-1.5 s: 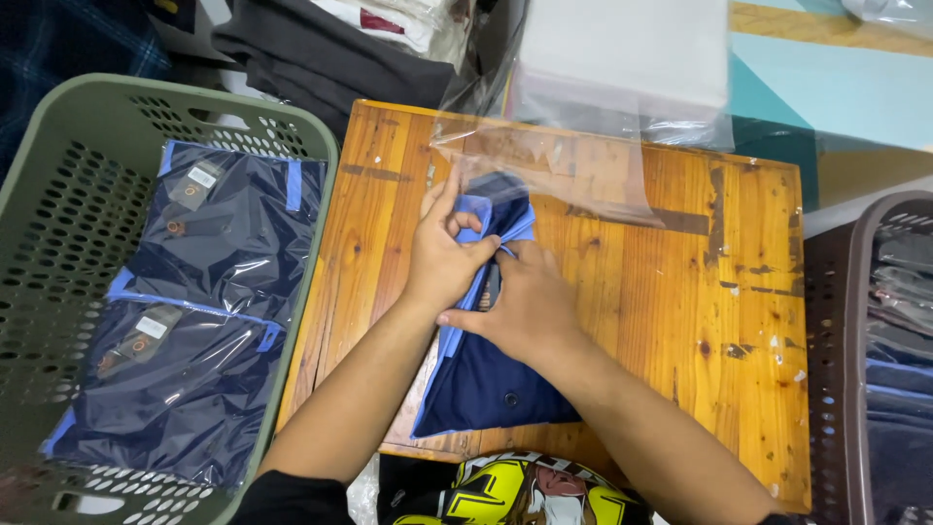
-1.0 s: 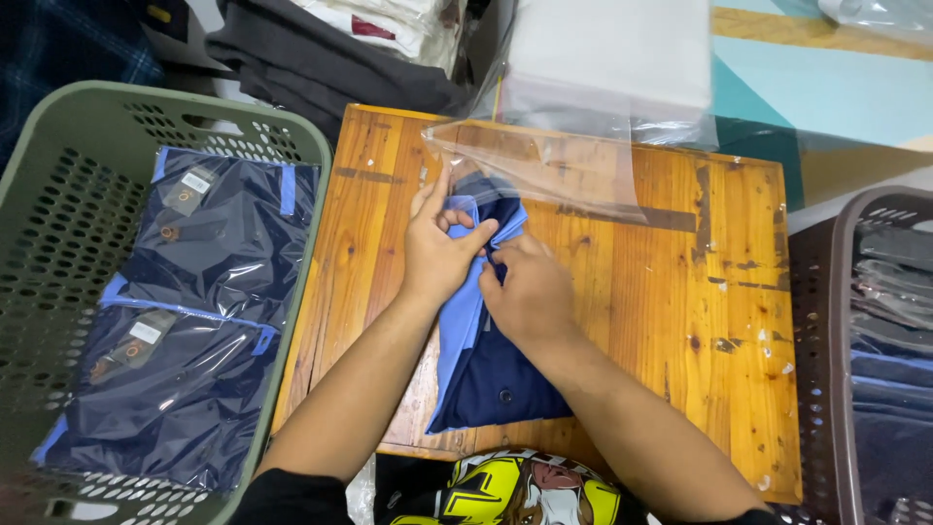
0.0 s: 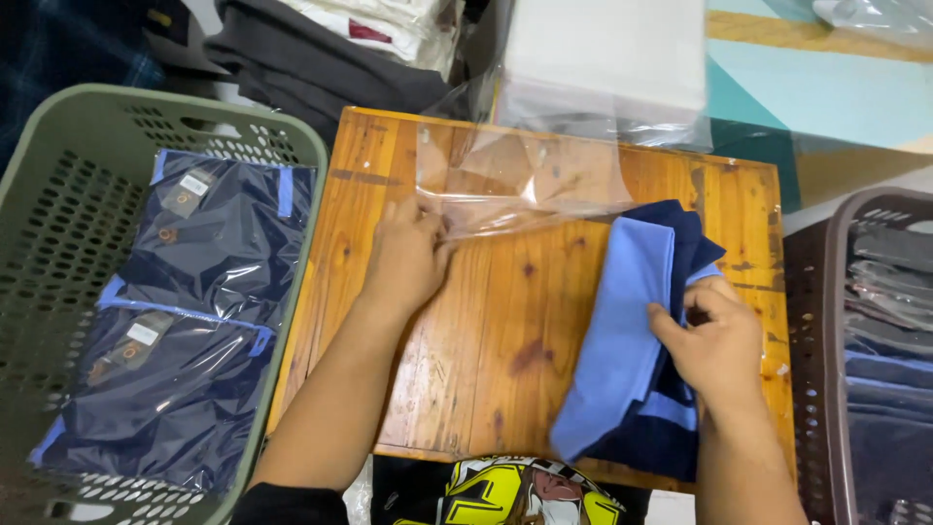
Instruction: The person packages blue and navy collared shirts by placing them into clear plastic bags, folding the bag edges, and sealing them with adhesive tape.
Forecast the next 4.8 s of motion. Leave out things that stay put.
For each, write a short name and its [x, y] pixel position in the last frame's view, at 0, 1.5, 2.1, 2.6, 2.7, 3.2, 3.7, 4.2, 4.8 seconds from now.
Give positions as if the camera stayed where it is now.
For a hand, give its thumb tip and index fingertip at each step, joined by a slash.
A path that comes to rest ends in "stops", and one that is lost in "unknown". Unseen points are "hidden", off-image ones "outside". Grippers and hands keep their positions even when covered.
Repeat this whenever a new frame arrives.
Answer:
folded navy and blue shirt: [644, 343] [613, 354] [580, 333] [565, 326] [558, 325] [530, 330] [524, 338] [545, 346] [545, 342]
clear plastic bag: [522, 163] [557, 171] [554, 161] [540, 149] [549, 151] [533, 153] [531, 158] [560, 177] [556, 177]
left hand: [451, 246]/[443, 240] [502, 249]/[517, 228] [505, 240]/[527, 200] [506, 260]/[545, 232] [503, 260]/[546, 241] [520, 250]/[535, 232] [509, 231]/[529, 210] [532, 269]/[550, 264] [523, 275]/[542, 267]
right hand: [653, 308]/[681, 318] [611, 325]/[637, 331] [577, 298]/[601, 299] [555, 277]/[572, 276] [552, 272]/[568, 269] [522, 282]/[539, 272] [514, 289]/[524, 276] [534, 299]/[553, 290] [701, 252]/[696, 253]

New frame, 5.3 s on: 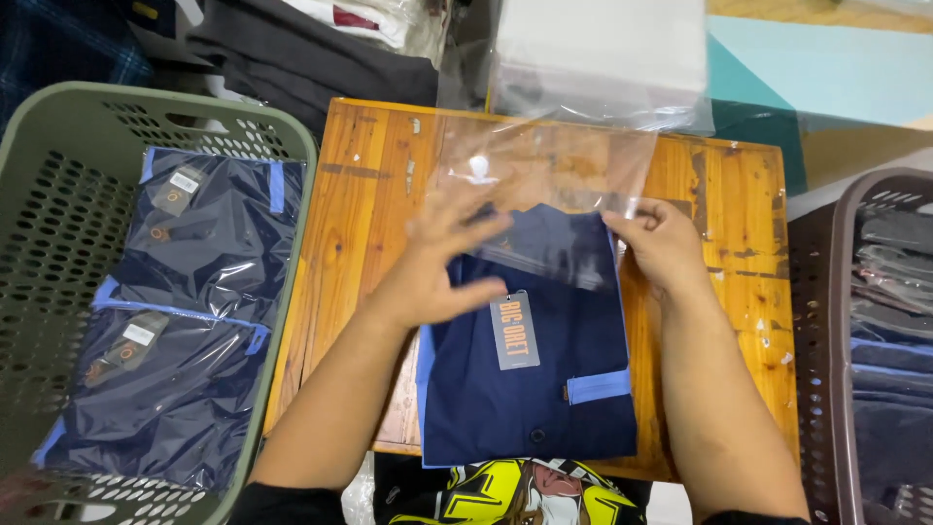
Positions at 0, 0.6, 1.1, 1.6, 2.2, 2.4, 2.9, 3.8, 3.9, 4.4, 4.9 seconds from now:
clear plastic bag: [547, 168] [541, 167] [532, 170] [521, 172] [549, 176] [551, 169] [549, 172] [545, 186] [538, 188] [536, 227] [535, 285]
left hand: [510, 289]/[514, 218] [464, 234]/[422, 206] [478, 272]/[450, 221] [480, 281]/[422, 210] [490, 243]/[444, 180] [460, 253]/[446, 189] [455, 228]/[413, 179] [465, 244]/[453, 201] [460, 250]/[440, 203] [465, 308]/[452, 265] [460, 379]/[455, 333]
right hand: [605, 217]/[631, 205] [600, 201]/[619, 202] [600, 219]/[608, 195] [602, 223]/[611, 197] [616, 232]/[639, 200] [614, 231]/[644, 193] [610, 236]/[647, 190] [619, 243]/[638, 208] [613, 243]/[631, 209] [609, 288]/[624, 237] [629, 354]/[643, 309]

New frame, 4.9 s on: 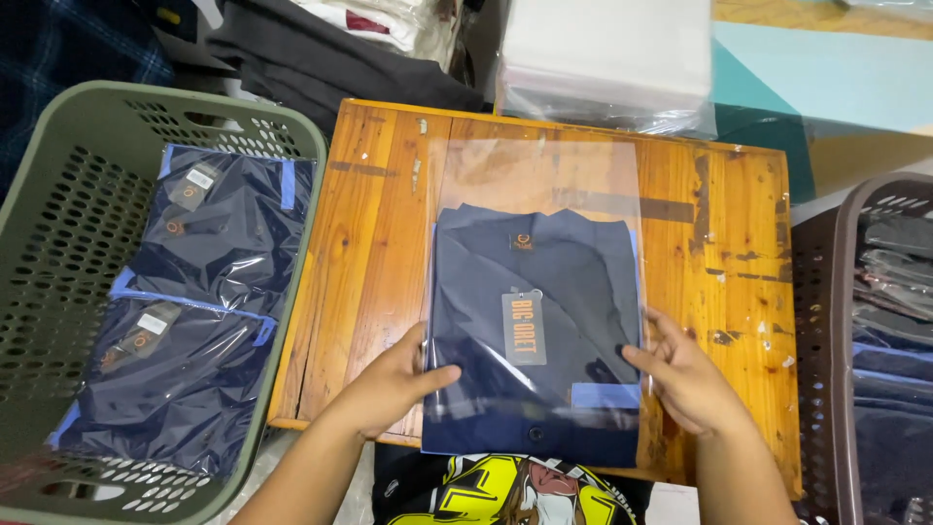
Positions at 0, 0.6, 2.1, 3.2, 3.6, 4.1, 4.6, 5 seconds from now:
folded navy and blue shirt: [535, 335] [538, 339] [542, 335] [540, 250] [534, 251] [536, 254] stops
clear plastic bag: [535, 280] [541, 324] [545, 327] [540, 259] [534, 259] [535, 261] [537, 265] [540, 272]
left hand: [458, 369]/[455, 325] [451, 452]/[451, 440] [465, 299]/[457, 284] [471, 282]/[445, 247] [490, 411]/[501, 361] [516, 398]/[507, 379] [503, 398]/[512, 392] [510, 401]/[522, 391]
right hand: [627, 350]/[643, 307] [627, 420]/[632, 372] [622, 323]/[626, 325] [618, 261]/[655, 206] [583, 399]/[586, 332] [610, 380]/[612, 368] [622, 364]/[627, 356] [527, 385]/[517, 338]

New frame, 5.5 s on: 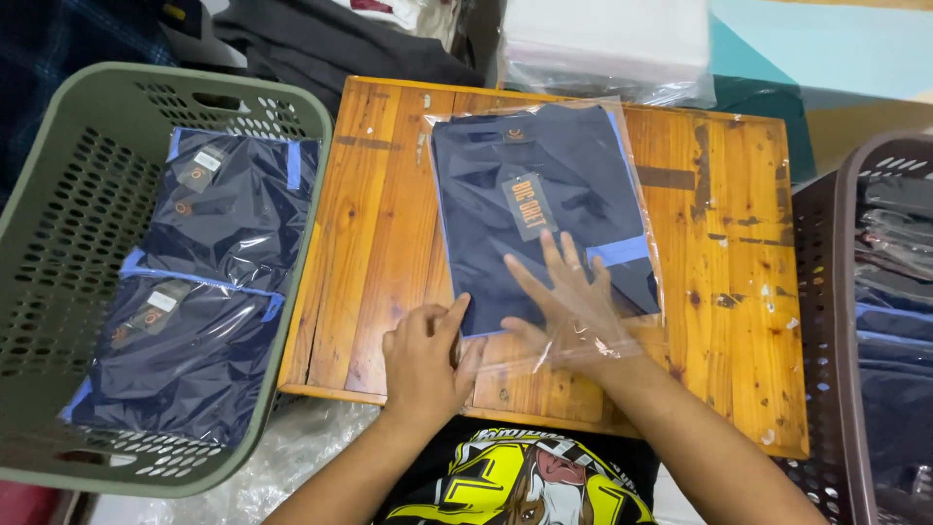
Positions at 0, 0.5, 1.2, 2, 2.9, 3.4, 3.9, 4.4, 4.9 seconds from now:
folded navy and blue shirt: [542, 219] [543, 221] [539, 212] [535, 201] [531, 197] [544, 201] [526, 242] [525, 251] [526, 274]
clear plastic bag: [542, 229] [543, 230] [540, 224] [534, 215] [531, 206] [544, 213] [540, 252] [544, 234] [533, 259]
left hand: [480, 343]/[464, 299] [474, 347]/[481, 320] [472, 345]/[485, 322] [476, 344]/[487, 323] [494, 335]/[507, 323] [480, 287]/[492, 192] [471, 234]/[504, 210] [484, 191]/[492, 180] [476, 214]/[470, 221]
right hand: [504, 327]/[506, 259] [491, 331]/[502, 255] [510, 325]/[511, 246] [511, 350]/[516, 270] [517, 336]/[539, 284] [575, 292]/[565, 271] [647, 340]/[674, 259] [792, 271]/[684, 219] [638, 221]/[662, 197]

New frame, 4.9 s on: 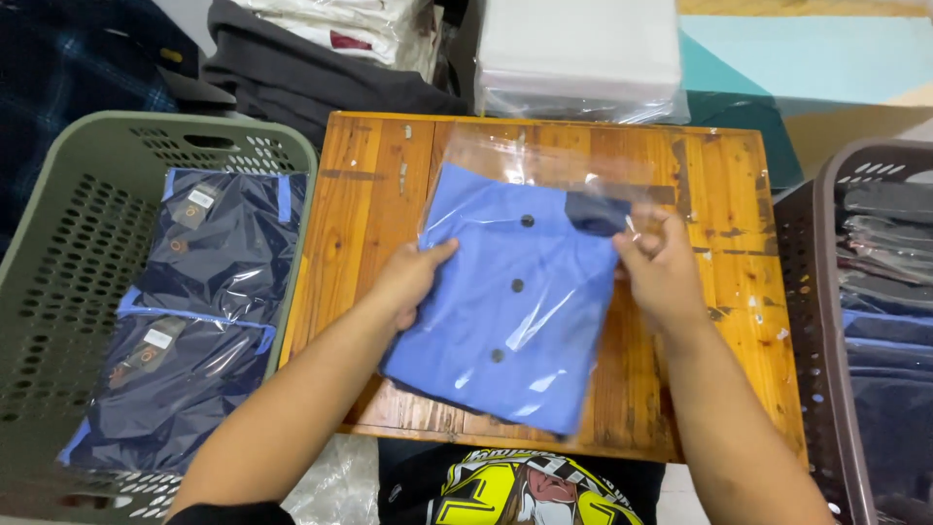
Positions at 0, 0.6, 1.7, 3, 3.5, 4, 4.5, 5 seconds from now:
folded navy and blue shirt: [510, 295] [530, 309] [542, 320] [545, 311] [535, 316] [537, 312] stops
clear plastic bag: [516, 280] [531, 296] [542, 306] [545, 299] [537, 303] stops
left hand: [457, 239]/[453, 245] [442, 269]/[430, 286] [603, 214]/[590, 201] [448, 359]/[437, 353] [433, 358]/[436, 328] [436, 404]/[426, 322] [458, 342]/[438, 279] [467, 299]/[459, 258]
right hand: [616, 236]/[638, 211] [641, 226]/[651, 208] [637, 226]/[645, 192] [648, 395]/[649, 394] [609, 402]/[621, 384] [616, 414]/[630, 373] [641, 390]/[631, 394] [643, 389]/[637, 396]

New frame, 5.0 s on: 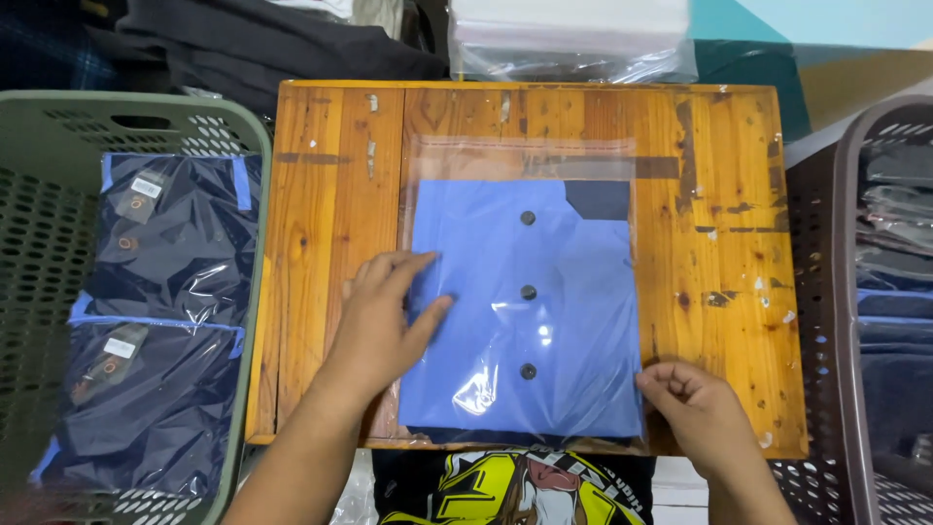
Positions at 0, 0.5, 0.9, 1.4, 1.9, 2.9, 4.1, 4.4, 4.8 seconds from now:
folded navy and blue shirt: [522, 303] [519, 308] [523, 308] [519, 308] [518, 308] [522, 314] [503, 317] stops
clear plastic bag: [522, 290] [520, 294] [524, 296] [520, 295] [518, 293] [522, 300] [506, 302] stops
left hand: [447, 302]/[436, 254] [437, 274]/[429, 238] [448, 153]/[455, 151] [445, 185]/[450, 187] [430, 188]/[438, 185] [528, 201]/[533, 193] [406, 158]/[410, 144] stops
right hand: [639, 380]/[633, 388] [651, 348]/[668, 336] [640, 207]/[641, 203] [634, 198]/[634, 194] [639, 198]/[636, 200] [638, 201]/[633, 201] [413, 154]/[407, 143] [410, 154]/[408, 143] [419, 146]/[414, 143]

